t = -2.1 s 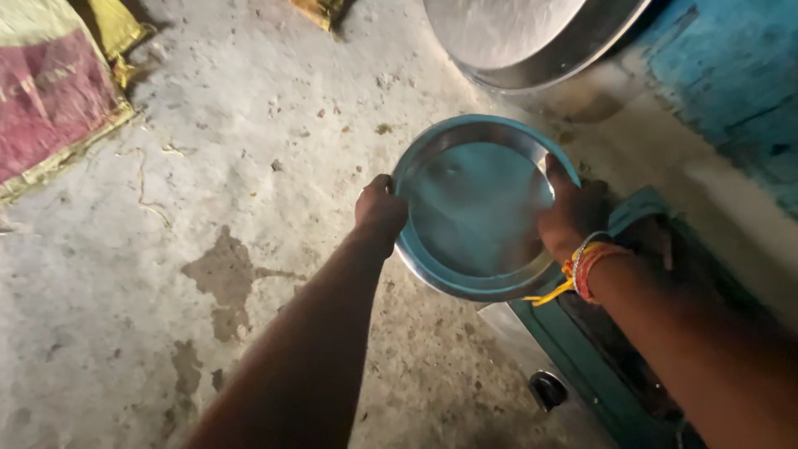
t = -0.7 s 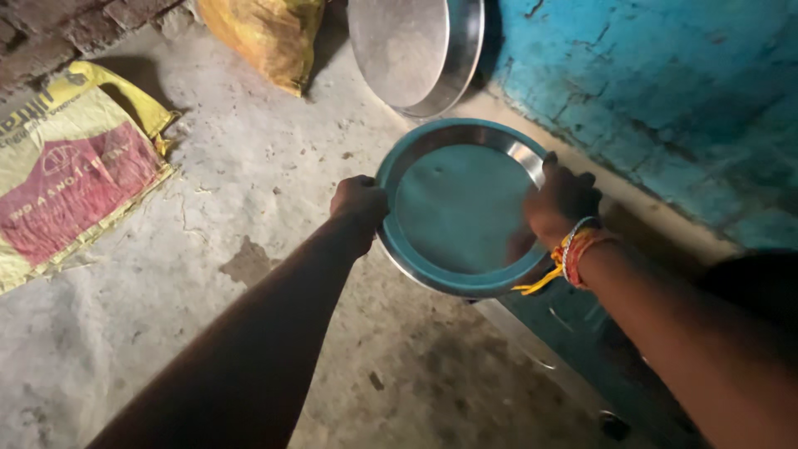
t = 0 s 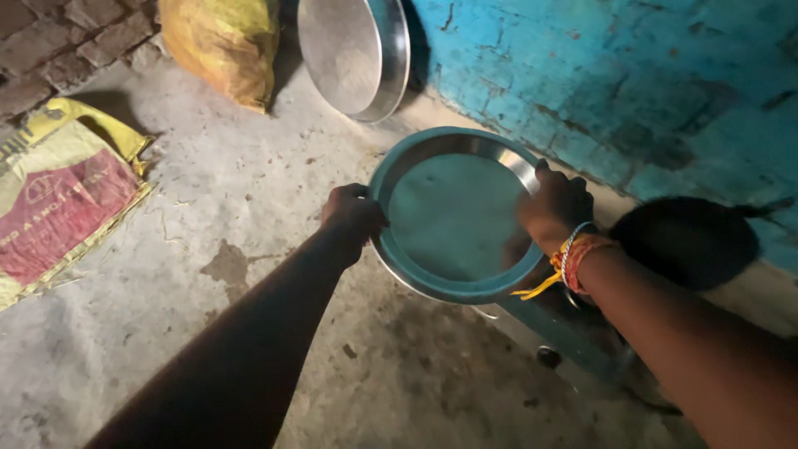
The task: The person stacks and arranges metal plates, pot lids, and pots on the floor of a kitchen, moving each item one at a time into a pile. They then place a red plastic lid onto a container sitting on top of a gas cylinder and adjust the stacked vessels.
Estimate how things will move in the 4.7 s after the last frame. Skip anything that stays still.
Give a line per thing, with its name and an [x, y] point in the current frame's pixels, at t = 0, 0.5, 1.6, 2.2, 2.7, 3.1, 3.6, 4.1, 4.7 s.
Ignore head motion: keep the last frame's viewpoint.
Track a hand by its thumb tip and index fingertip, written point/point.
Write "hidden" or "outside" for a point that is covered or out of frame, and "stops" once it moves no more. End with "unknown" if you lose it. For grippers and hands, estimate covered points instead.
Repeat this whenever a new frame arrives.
metal pot covered with a steel plate: [459, 215] [515, 240] [772, 405] outside outside outside outside hidden hidden
left hand: [384, 217]/[383, 202] [432, 236]/[430, 217] [652, 392]/[583, 322] outside outside outside outside unknown
right hand: [528, 194]/[538, 175] [596, 231]/[599, 225] outside outside outside outside unknown

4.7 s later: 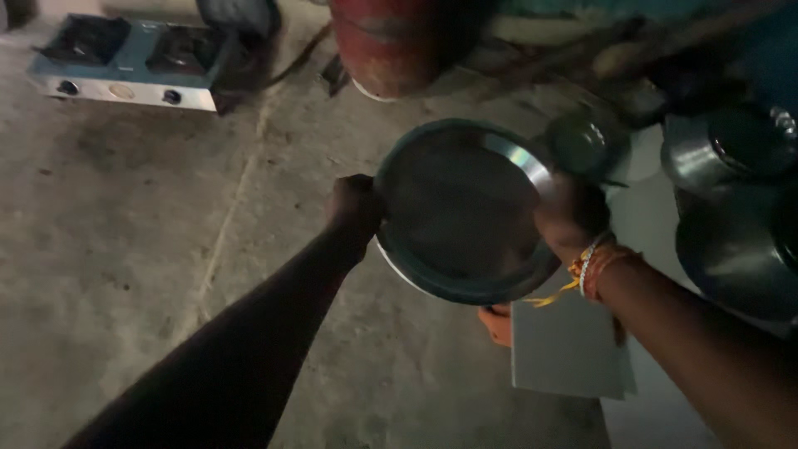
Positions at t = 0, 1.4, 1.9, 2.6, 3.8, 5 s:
metal pot covered with a steel plate: [466, 211] [575, 270] [575, 274] [570, 270] stops
left hand: [379, 199]/[387, 199] [513, 255]/[516, 262] [512, 253]/[513, 256] [519, 258]/[512, 250] [526, 263]/[513, 250] [542, 266]/[523, 226]
right hand: [530, 189]/[549, 184] [622, 283]/[628, 270] [618, 271]/[634, 257] [603, 267]/[634, 259] [598, 279]/[626, 258] [615, 282]/[637, 250]

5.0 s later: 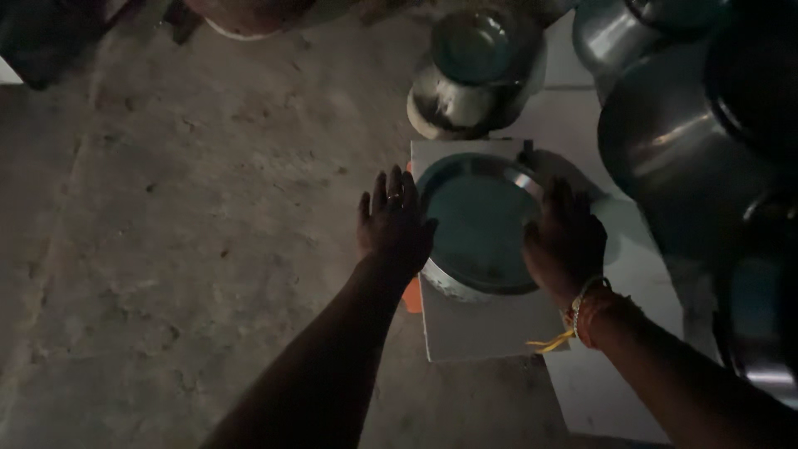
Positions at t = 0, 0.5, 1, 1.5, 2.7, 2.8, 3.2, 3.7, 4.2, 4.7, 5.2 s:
left hand: [434, 222]/[403, 172] [407, 163]/[367, 98] [383, 133]/[333, 37] [494, 119]/outside outside outside outside outside outside outside outside
right hand: [531, 226]/[552, 179] [505, 184]/[524, 128] [531, 127]/[559, 44] [707, 91]/outside outside outside outside outside outside outside outside

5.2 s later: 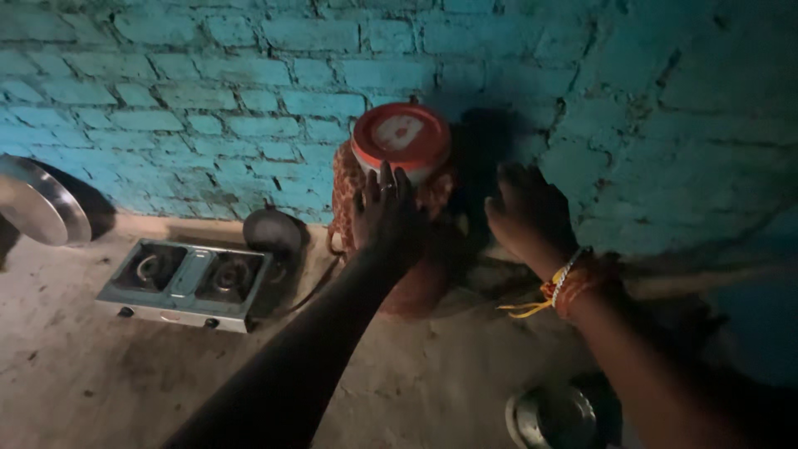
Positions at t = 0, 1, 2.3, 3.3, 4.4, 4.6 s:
red plastic lid: [400, 135] [400, 135] [431, 142] [417, 158] stops
translucent plastic container: [403, 157] [403, 157] [433, 143] [422, 162] stops
left hand: [428, 206]/[395, 165] [401, 114]/[376, 92] [401, 121]/[397, 118] [392, 144]/[365, 141] [391, 143]/[368, 134] [378, 163]/[365, 160]
right hand: [493, 201]/[502, 169] [450, 108]/[451, 93] [423, 109]/[427, 104] [433, 135]/[437, 141] [417, 126]/[416, 130] [431, 128]/[444, 123]

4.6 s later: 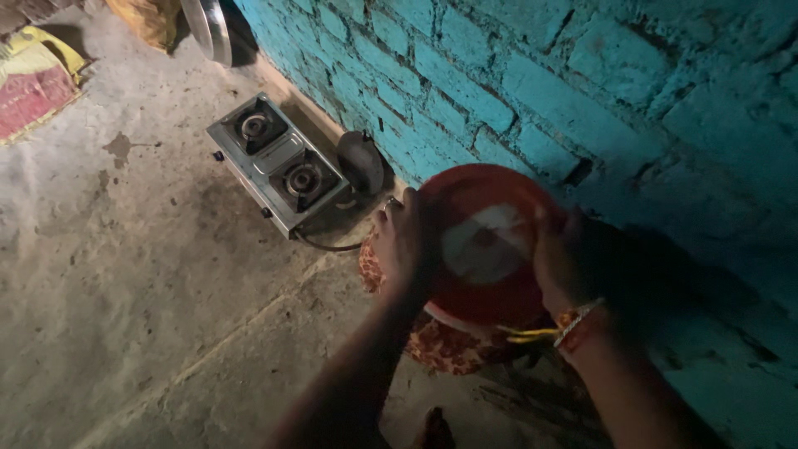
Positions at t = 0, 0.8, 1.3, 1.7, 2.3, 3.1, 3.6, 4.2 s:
red plastic lid: [484, 244] [477, 260] [472, 260] [476, 221] [482, 226] [466, 275] [475, 300] [463, 292]
translucent plastic container: [481, 259] [475, 272] [471, 271] [475, 236] [480, 241] [464, 286] hidden hidden
left hand: [426, 213]/[413, 197] [437, 188]/[415, 189] [437, 196]/[417, 181] [402, 209]/[414, 215] [429, 221]/[399, 233] [466, 219]/[463, 195] [451, 232]/[459, 217] [426, 230]/[427, 203]
right hand: [539, 209]/[570, 204] [527, 245]/[515, 222] [531, 226]/[513, 198] [544, 193]/[521, 189] [547, 202]/[562, 192] [488, 177]/[472, 193] [474, 208]/[473, 209] [479, 206]/[480, 227]

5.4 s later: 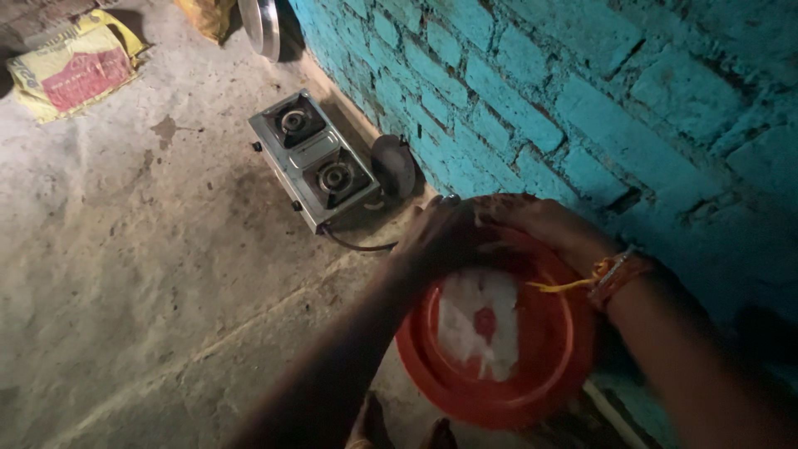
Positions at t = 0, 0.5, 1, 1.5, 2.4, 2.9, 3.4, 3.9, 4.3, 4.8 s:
red plastic lid: [495, 324] [496, 324] [495, 292] [416, 123] [416, 179] [414, 192] [424, 190] [512, 242] [538, 221] [555, 210]
translucent plastic container: hidden hidden [502, 326] [533, 304] stops
left hand: [501, 237]/[491, 225] [512, 249]/[488, 222] [490, 199]/[482, 195] [372, 96]/[353, 125] [411, 208]/[406, 196] [412, 228]/[411, 200] [432, 231]/[440, 210] [497, 328]/[519, 276] [454, 205]/[463, 190] [478, 222]/[488, 210]
right hand: [488, 209]/[487, 228] [498, 218]/[492, 209] [561, 231]/[537, 239] [574, 239]/[578, 221] [521, 270]/[535, 239] [540, 258]/[548, 246] [546, 254]/[579, 233] [574, 225]/[570, 200] [626, 214]/[610, 188] [645, 184]/[634, 169]

